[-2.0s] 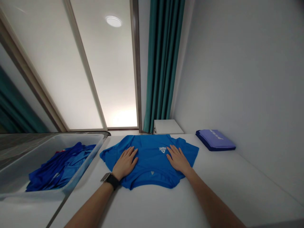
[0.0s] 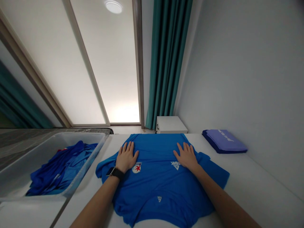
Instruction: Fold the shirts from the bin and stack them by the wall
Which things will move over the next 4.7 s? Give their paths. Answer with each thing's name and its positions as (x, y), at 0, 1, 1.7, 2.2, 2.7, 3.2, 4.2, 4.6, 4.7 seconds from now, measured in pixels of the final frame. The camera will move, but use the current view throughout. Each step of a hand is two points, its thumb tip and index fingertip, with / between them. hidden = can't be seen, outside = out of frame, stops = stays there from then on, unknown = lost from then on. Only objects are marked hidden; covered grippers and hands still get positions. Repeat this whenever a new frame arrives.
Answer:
left hand: (137, 151)/(133, 143) (138, 154)/(138, 145) (131, 138)/(129, 137) (126, 133)/(125, 136) (117, 133)/(118, 135) (126, 140)/(127, 138) (125, 140)/(126, 137) (126, 139)/(124, 137) (129, 138)/(127, 136)
right hand: (174, 151)/(178, 143) (174, 151)/(175, 144) (169, 156)/(168, 148) (169, 156)/(168, 149) (171, 156)/(171, 148) (171, 156)/(171, 148) (187, 130)/(186, 129) (188, 139)/(189, 142) (186, 137)/(186, 141)

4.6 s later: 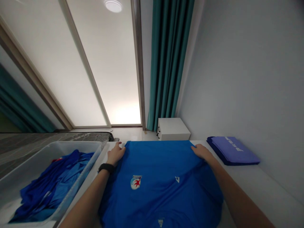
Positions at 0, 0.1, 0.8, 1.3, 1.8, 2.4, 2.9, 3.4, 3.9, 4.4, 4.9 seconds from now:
blue T-shirt with chest logos: (159, 180) (160, 179) (158, 175) (157, 173) (159, 183) (158, 181) (164, 181) (162, 183) (166, 181) (166, 181) (167, 179)
left hand: (124, 148)/(123, 144) (127, 146)/(126, 144) (127, 145)/(129, 145) (128, 149)/(129, 149) (116, 171)/(117, 170) (139, 158)/(138, 149) (145, 154)/(143, 146) (138, 159)/(132, 150) (133, 155)/(131, 148) (129, 146)/(132, 142) (128, 145)/(131, 143)
right hand: (191, 147)/(193, 150) (189, 145)/(189, 149) (188, 144)/(183, 141) (187, 151)/(183, 151) (199, 168)/(193, 164) (168, 157)/(168, 148) (174, 156)/(177, 147) (156, 155)/(156, 147) (146, 156)/(148, 147) (147, 156)/(151, 147) (150, 156)/(154, 147)

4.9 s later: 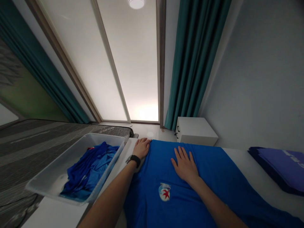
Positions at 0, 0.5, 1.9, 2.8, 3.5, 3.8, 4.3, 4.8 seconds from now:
blue T-shirt with chest logos: (192, 188) (192, 189) (188, 188) (189, 189) (188, 189) (184, 187) (179, 184) (180, 185)
left hand: (149, 143)/(151, 141) (150, 143)/(152, 138) (158, 149)/(156, 141) (149, 146)/(151, 140) (159, 146)/(154, 139) (156, 146)/(152, 139) (151, 145)/(146, 138) (151, 145)/(147, 138)
right hand: (172, 159)/(176, 149) (176, 154)/(178, 146) (189, 151)/(193, 144) (192, 152)/(197, 145) (192, 152)/(196, 145) (194, 151)/(198, 144) (206, 155)/(211, 148) (207, 155)/(211, 148)

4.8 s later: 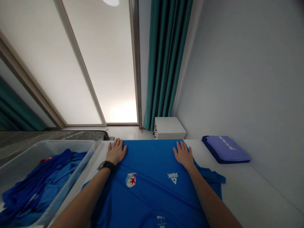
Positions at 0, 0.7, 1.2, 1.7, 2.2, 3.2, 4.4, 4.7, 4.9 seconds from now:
left hand: (126, 145)/(122, 139) (138, 154)/(135, 145) (137, 155)/(135, 147) (137, 167)/(135, 156) (137, 168)/(135, 155) (134, 171)/(133, 159) (91, 178)/(94, 174) (91, 181)/(100, 171) (91, 183)/(102, 171)
right hand: (174, 147)/(178, 142) (163, 155)/(166, 147) (161, 154)/(164, 146) (157, 160)/(160, 150) (157, 160)/(160, 150) (153, 167)/(153, 156) (109, 190)/(101, 188) (113, 180)/(108, 177) (113, 179)/(106, 174)

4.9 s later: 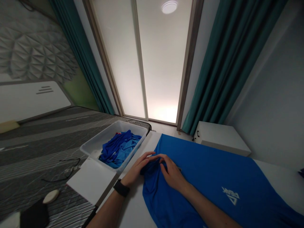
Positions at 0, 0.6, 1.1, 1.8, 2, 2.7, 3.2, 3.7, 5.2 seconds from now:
left hand: (149, 159)/(155, 153) (152, 161)/(152, 156) (150, 153)/(152, 153) (153, 151)/(156, 148) (155, 151)/(161, 147) (158, 151)/(161, 146) (157, 150)/(159, 152) (155, 152)/(156, 155) (150, 156)/(156, 155)
right hand: (162, 164)/(157, 157) (162, 164)/(157, 167) (161, 165)/(156, 168) (163, 158)/(159, 160) (165, 154)/(164, 154) (171, 150)/(168, 152) (169, 154)/(171, 146) (174, 160)/(171, 152) (169, 154)/(167, 148)

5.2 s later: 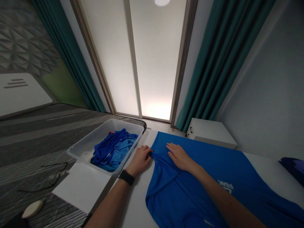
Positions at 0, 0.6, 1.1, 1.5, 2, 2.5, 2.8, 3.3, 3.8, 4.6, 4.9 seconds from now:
left hand: (148, 155)/(153, 154) (149, 155)/(153, 155) (149, 154)/(153, 154) (148, 154)/(153, 153) (149, 152)/(152, 151) (150, 152)/(153, 149) (151, 150)/(153, 149) (152, 148)/(153, 148) (154, 165)/(153, 164) (146, 202)/(147, 203) (145, 201)/(145, 205)
right hand: (167, 152)/(164, 146) (155, 141)/(155, 135) (158, 135)/(158, 130) (157, 146)/(153, 145) (155, 150)/(153, 147) (159, 150)/(158, 141) (165, 157)/(162, 148) (172, 155)/(169, 147) (172, 156)/(169, 149) (176, 156)/(171, 152) (168, 161)/(163, 152)

